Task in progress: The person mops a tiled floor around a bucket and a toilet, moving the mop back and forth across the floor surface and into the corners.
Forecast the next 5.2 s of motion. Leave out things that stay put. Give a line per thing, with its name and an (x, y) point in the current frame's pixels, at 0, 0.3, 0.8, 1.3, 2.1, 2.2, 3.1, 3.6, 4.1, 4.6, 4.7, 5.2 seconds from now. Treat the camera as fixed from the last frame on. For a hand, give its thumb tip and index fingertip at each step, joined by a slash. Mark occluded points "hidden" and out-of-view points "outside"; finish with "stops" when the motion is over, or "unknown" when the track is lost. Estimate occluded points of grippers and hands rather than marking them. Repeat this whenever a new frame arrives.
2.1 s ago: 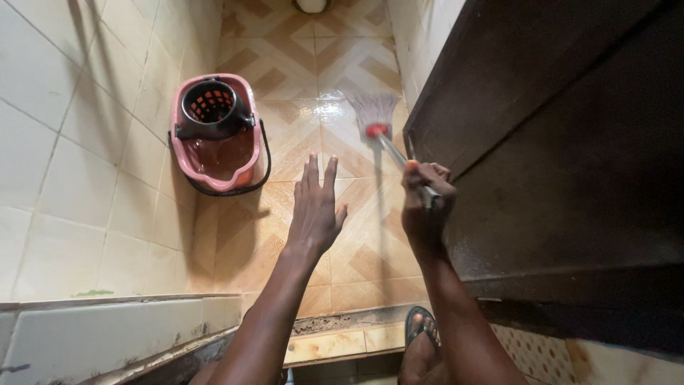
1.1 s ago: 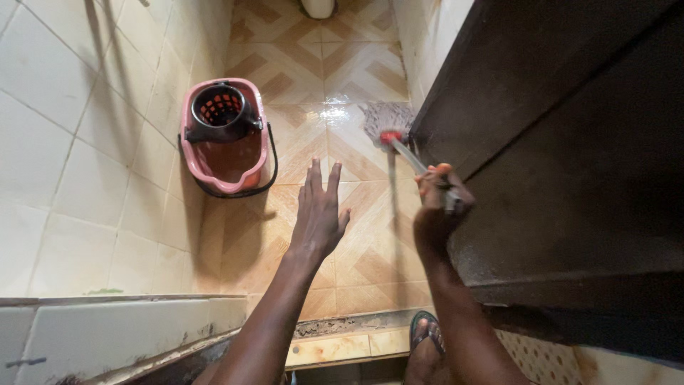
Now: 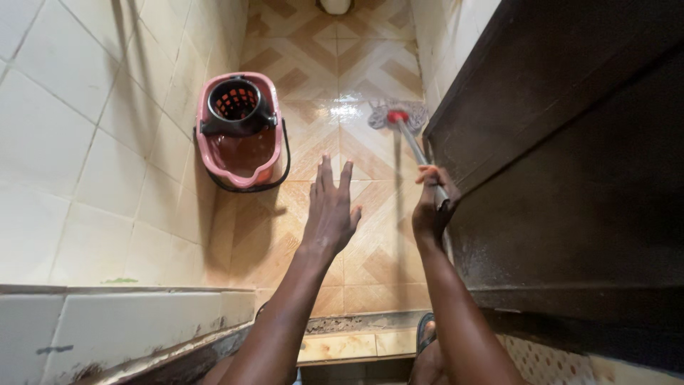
string mop with red socket and grey handle: (400, 122) (396, 143) (398, 138) (382, 135) (345, 136) (339, 133) (326, 153) (337, 154) (348, 145) (349, 142) (348, 138) (354, 143)
left hand: (359, 208)/(347, 160) (358, 207)/(345, 160) (357, 208)/(344, 160) (360, 211)/(347, 161) (361, 212)/(347, 161) (361, 211)/(347, 160) (356, 210)/(340, 158) (353, 208)/(333, 157) stops
right hand: (432, 170)/(419, 180) (416, 172)/(406, 192) (444, 166)/(422, 187) (497, 170)/(480, 191) (462, 172)/(443, 184) (444, 175)/(431, 187) (387, 176)/(375, 192) (362, 189)/(361, 208) (399, 178)/(391, 198) (398, 174)/(391, 189) (399, 170)/(392, 183) (413, 174)/(403, 186)

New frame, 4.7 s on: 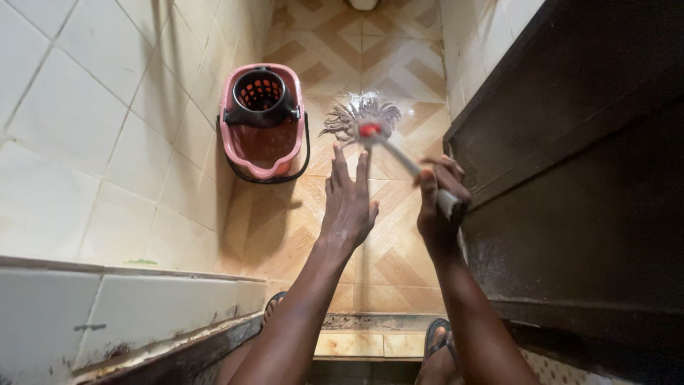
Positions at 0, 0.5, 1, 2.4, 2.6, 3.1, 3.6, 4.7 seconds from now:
string mop with red socket and grey handle: (375, 135) (381, 141) (391, 141) (412, 131) (412, 133) (421, 130) (428, 127) (441, 129)
right hand: (426, 172)/(416, 184) (439, 177)/(427, 187) (442, 178)/(427, 183) (436, 169)/(430, 180) (448, 167)/(436, 181) (456, 169)/(451, 173) (450, 167)/(445, 183) (484, 164)/(462, 172)

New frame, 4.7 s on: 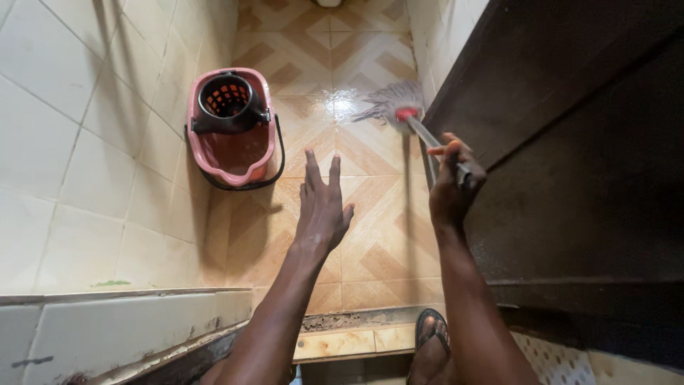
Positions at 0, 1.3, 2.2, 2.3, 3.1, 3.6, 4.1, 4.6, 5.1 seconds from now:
string mop with red socket and grey handle: (409, 119) (403, 107) (392, 129) (391, 118) (326, 128) (315, 140) (322, 139) (345, 141) (363, 152)
right hand: (455, 150)/(435, 160) (430, 147)/(415, 154) (488, 150)/(475, 153) (488, 153)/(470, 153) (456, 156)/(456, 149) (429, 146)/(419, 151) (421, 144)/(410, 148) (417, 141)/(411, 144) (435, 139)/(428, 143)

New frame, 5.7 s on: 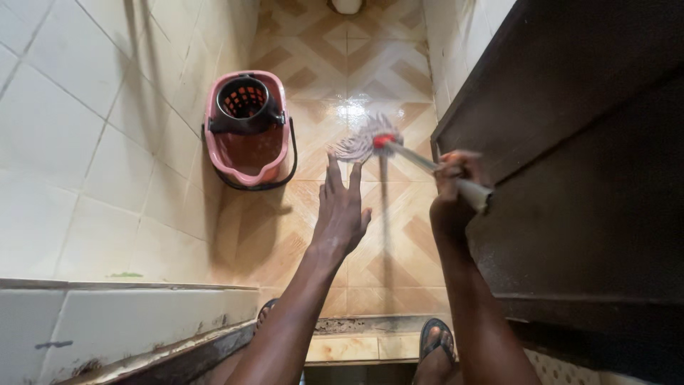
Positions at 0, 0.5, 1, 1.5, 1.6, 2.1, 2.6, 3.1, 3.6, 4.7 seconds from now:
string mop with red socket and grey handle: (390, 144) (391, 149) (398, 129) (400, 127) (401, 142) (406, 136) (409, 126) (417, 120) (420, 125) (333, 122)
right hand: (454, 158)/(450, 161) (436, 160)/(434, 184) (437, 154)/(426, 168) (425, 155)/(415, 169) (437, 154)/(425, 179) (423, 161)/(421, 177) (422, 166)/(419, 175) (424, 164)/(421, 180) (474, 162)/(458, 169) (440, 157)/(427, 171)

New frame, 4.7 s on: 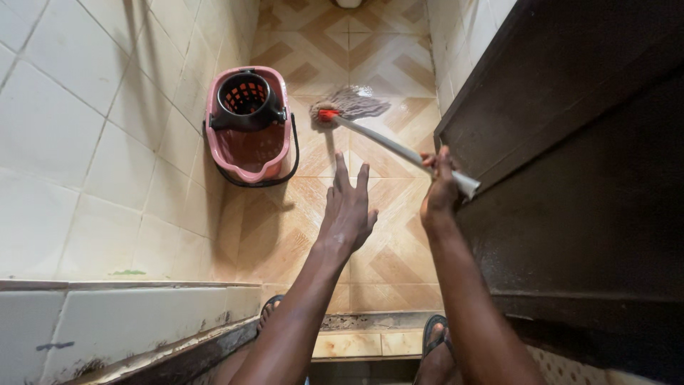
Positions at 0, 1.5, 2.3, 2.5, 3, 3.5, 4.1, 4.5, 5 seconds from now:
string mop with red socket and grey handle: (337, 119) (343, 164) (343, 167) (341, 157) (334, 164) (328, 158) (335, 163) (340, 167) (348, 171)
left hand: (374, 213)/(362, 162) (409, 193)/(404, 195) (392, 187)/(400, 189) (395, 189)/(389, 189) (393, 175)/(383, 190) (394, 182)/(377, 192) (390, 180)/(387, 191) (394, 182)/(387, 191) (399, 175)/(392, 190)
right hand: (445, 152)/(432, 167) (387, 185)/(382, 204) (365, 181)/(367, 203) (369, 179)/(369, 198) (379, 179)/(369, 191) (364, 176)/(365, 198) (371, 170)/(366, 195) (372, 169)/(374, 203) (386, 175)/(381, 209)

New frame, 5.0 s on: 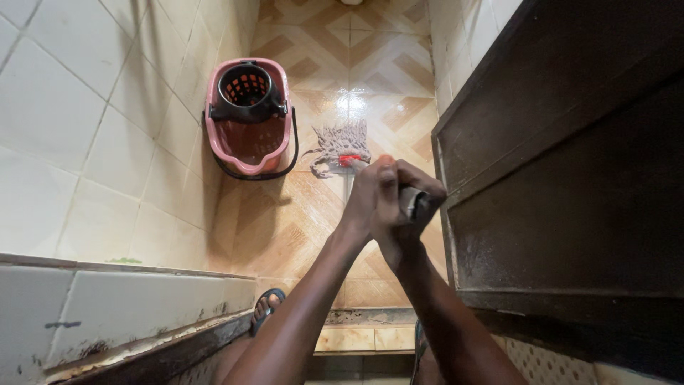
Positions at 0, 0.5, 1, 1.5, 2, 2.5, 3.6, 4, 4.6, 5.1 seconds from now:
string mop with red socket and grey handle: (352, 160) (365, 153) (373, 150) (391, 158) (394, 156) (405, 163) (410, 162) (411, 149) (417, 114) (411, 157)
left hand: (401, 168)/(394, 183) (382, 162)/(407, 183) (392, 163)/(406, 184) (407, 176)/(401, 192) (420, 188)/(412, 198) (422, 180)/(410, 203) (386, 198)/(377, 156) stops
right hand: (392, 164)/(384, 198) (378, 158)/(370, 185) (379, 159)/(371, 183) (374, 164)/(378, 197) (386, 164)/(384, 191) (404, 187)/(403, 212) (508, 137)/(480, 173) (454, 155)/(447, 178) (433, 143)/(436, 152) (503, 137)/(482, 169)

